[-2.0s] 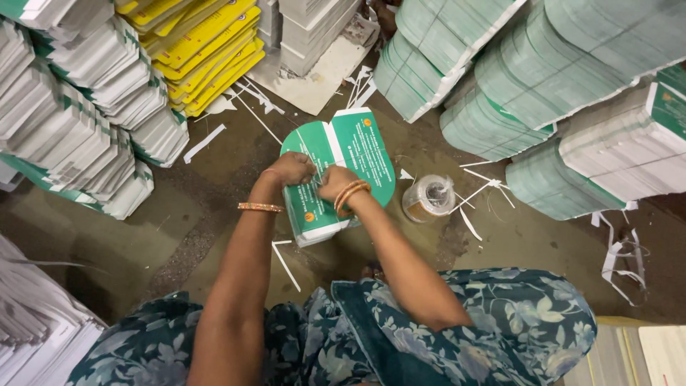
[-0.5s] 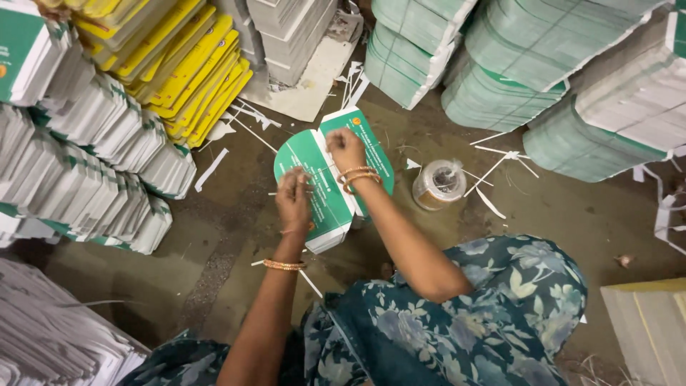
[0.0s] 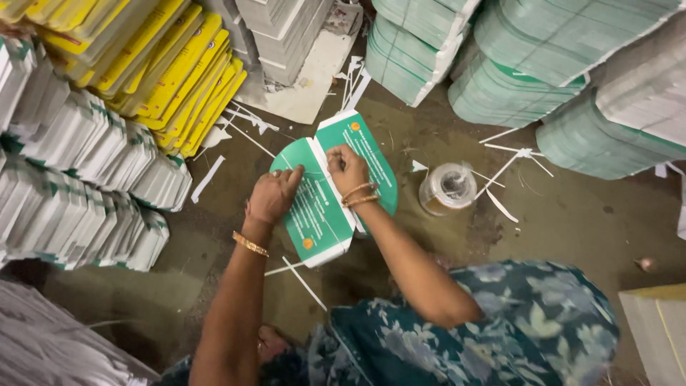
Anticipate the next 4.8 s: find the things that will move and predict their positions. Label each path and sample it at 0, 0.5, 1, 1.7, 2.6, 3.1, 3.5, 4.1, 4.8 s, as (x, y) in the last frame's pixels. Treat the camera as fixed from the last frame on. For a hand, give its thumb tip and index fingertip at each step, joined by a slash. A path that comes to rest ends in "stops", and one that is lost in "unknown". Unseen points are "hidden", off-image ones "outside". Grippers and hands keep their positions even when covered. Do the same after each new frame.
thin pale twine: (316, 172) (285, 165) (294, 175) (290, 189) (294, 184) (297, 183) (297, 187) (310, 179) (317, 182)
left hand: (290, 184)/(299, 169) (278, 172)/(282, 165) (298, 197)/(298, 197) (283, 185)/(285, 190) (299, 195)/(298, 189) (298, 191)/(290, 186) (296, 190)/(290, 191) (308, 190)/(295, 181) (305, 195)/(302, 195)
right hand: (331, 159)/(330, 158) (293, 167)/(291, 160) (297, 164)/(302, 164) (297, 191)/(299, 186) (295, 174)/(299, 175) (306, 176)/(300, 172) (303, 183)/(300, 179) (322, 159)/(319, 160) (340, 162)/(337, 157)

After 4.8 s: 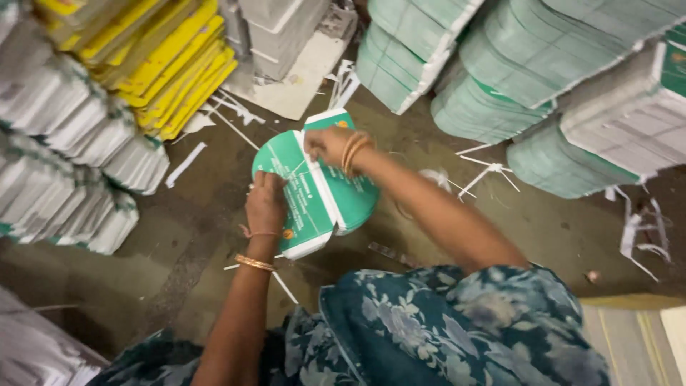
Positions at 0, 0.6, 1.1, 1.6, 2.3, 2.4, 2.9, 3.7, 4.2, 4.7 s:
thin pale twine: (295, 169) (307, 166) (340, 167) (363, 168) (379, 129) (318, 161) (314, 130) (327, 140) (326, 145) (329, 128)
left hand: (282, 181)/(279, 181) (298, 181)/(298, 171) (337, 175)/(342, 166) (347, 168)/(345, 153) (311, 161)/(305, 166) (311, 157)/(307, 160) (309, 128)/(305, 135) (323, 151)/(319, 150) (329, 150)/(327, 146) (325, 142)/(323, 142)
right hand: (320, 151)/(317, 145) (393, 175)/(378, 151) (388, 160)/(380, 149) (375, 166)/(372, 168) (412, 115)/(412, 109) (392, 121)/(391, 99) (319, 135)/(317, 129) (333, 134)/(327, 133) (332, 148)/(324, 150) (334, 118)/(334, 112)

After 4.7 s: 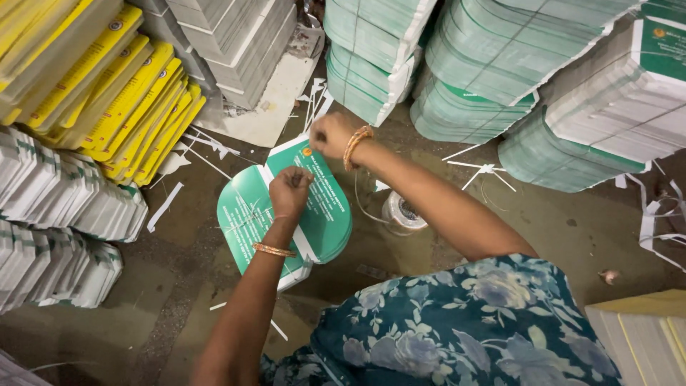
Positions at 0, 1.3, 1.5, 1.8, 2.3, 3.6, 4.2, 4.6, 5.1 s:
thin pale twine: (312, 161) (312, 170) (307, 173) (310, 176) (313, 172) (315, 175) (312, 186) (313, 190) (307, 167)
left hand: (310, 176)/(307, 176) (307, 178)/(306, 174) (310, 176)/(304, 179) (311, 182)/(306, 180) (310, 176)/(304, 181) (310, 178)/(308, 182) (297, 166)/(291, 163) (295, 167)/(291, 162) (315, 189)/(314, 190)
right hand: (316, 150)/(316, 144) (313, 165)/(306, 168) (312, 167)/(305, 174) (315, 176)/(309, 174) (317, 169)/(313, 167) (327, 151)/(312, 163) (324, 189)/(318, 203) (325, 191)/(323, 206) (314, 151)/(304, 146)

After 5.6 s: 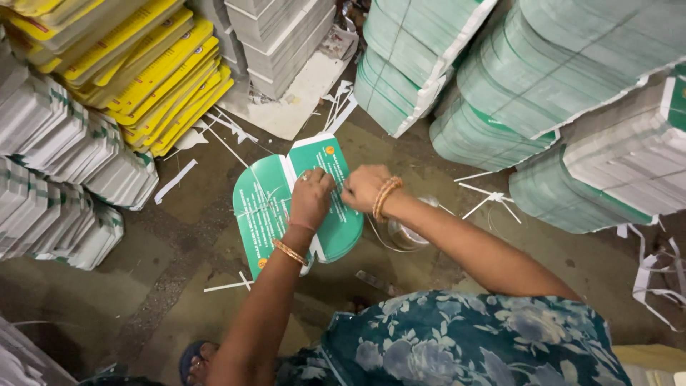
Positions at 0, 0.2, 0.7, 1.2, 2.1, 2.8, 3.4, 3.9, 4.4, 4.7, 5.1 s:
thin pale twine: (339, 190) (338, 195) (355, 149) (359, 174) (311, 123) (327, 164) (303, 170) (313, 173) (337, 153) (373, 256) (389, 252)
left hand: (330, 185)/(331, 186) (331, 186)/(331, 185) (321, 194)/(314, 174) (370, 240)/(376, 230) (349, 191)/(349, 180) (362, 170)/(347, 175) (334, 169)/(314, 177) (340, 163)/(320, 170) (370, 174)/(355, 181) (377, 197)/(383, 163) (370, 211)/(392, 189)
right hand: (345, 195)/(355, 196) (343, 205)/(353, 205) (365, 149)/(370, 130) (362, 157)/(364, 164) (324, 96)/(324, 99) (326, 166)/(328, 164) (339, 165)/(338, 163) (337, 202)/(336, 202) (384, 276)/(384, 277) (382, 266)/(387, 276) (368, 300)/(383, 305)

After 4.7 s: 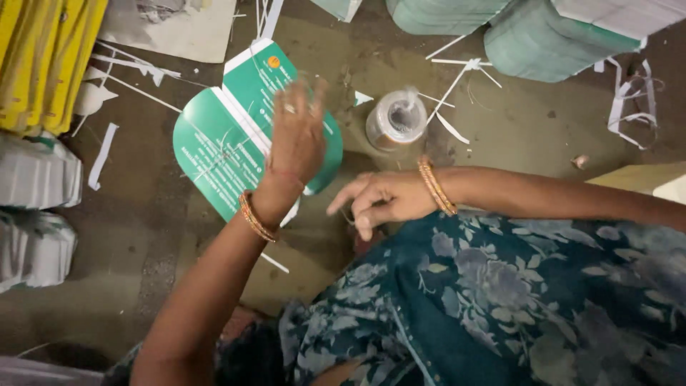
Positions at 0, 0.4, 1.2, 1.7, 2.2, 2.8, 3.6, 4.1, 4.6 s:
flat metal cutting blade: (397, 200) (397, 200) (397, 200) (397, 200) (397, 200) (397, 200) (462, 86) (270, 46) (257, 89)
thin pale twine: (345, 214) (358, 199) (305, 126) (241, 66) (249, 76) (253, 55) (259, 57) (252, 48) (257, 61)
left hand: (323, 134)/(316, 89) (318, 150)/(335, 116) (340, 168)/(340, 137) (231, 20)/(241, 20) (246, 61)/(233, 62) (238, 57)/(235, 71) (247, 65)/(245, 77) (241, 50)/(244, 65) (252, 61)/(248, 65)
right hand: (359, 224)/(367, 231) (353, 258)/(369, 254) (303, 86)/(300, 102) (255, 77)/(250, 87) (247, 74)/(245, 91) (361, 162)/(369, 160) (429, 99)/(422, 82) (275, 48)/(281, 44) (281, 91)/(290, 80)

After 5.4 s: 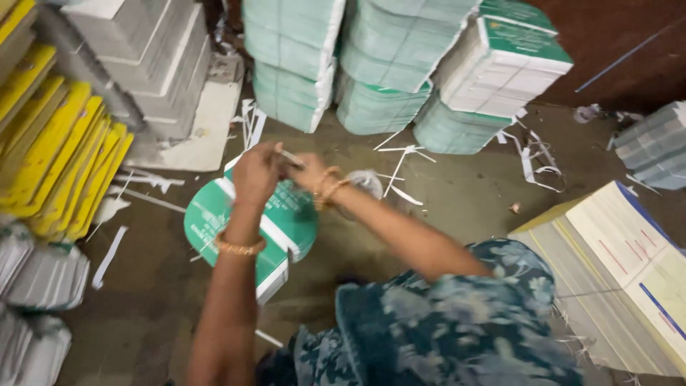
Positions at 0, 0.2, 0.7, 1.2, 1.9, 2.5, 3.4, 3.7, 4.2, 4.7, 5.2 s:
flat metal cutting blade: (290, 159) hidden hidden hidden hidden hidden (391, 244) stops
thin pale twine: (278, 154) (269, 158) (276, 182) (276, 172) (271, 180) (304, 180) (291, 187) (289, 191) (287, 194) (238, 180) (265, 202)
left hand: (276, 149)/(274, 153) (267, 163)/(263, 165) (265, 191)/(262, 190) (261, 190)/(262, 197) (263, 180)/(258, 179) (284, 168)/(280, 170) (272, 175)/(270, 180) (265, 176)/(262, 178) (263, 179)/(265, 182) (241, 180)/(244, 187) (286, 238)/(275, 220)
right hand: (284, 169)/(285, 171) (273, 158)/(274, 161) (286, 151)/(286, 155) (292, 148)/(292, 151) (278, 178)/(277, 180) (326, 195)/(323, 199) (312, 191)/(312, 193) (314, 204)/(316, 206) (310, 203)/(307, 202) (248, 179)/(241, 179) (248, 174)/(243, 177)

